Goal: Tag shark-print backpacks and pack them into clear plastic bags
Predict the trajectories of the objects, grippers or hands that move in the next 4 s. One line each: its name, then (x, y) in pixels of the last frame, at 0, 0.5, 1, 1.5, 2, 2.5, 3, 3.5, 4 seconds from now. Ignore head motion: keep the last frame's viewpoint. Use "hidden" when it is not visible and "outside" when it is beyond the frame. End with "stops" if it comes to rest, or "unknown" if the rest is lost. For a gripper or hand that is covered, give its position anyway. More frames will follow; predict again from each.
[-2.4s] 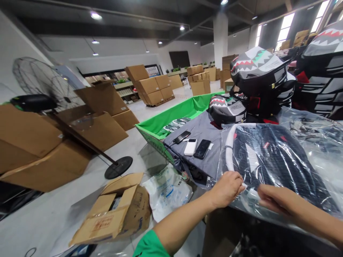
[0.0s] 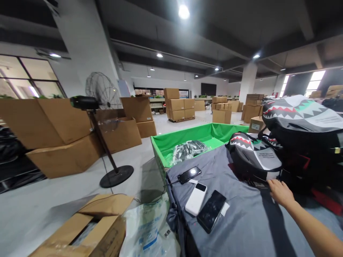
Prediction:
shark-print backpack: (255, 158) (287, 201) hidden outside outside outside outside stops

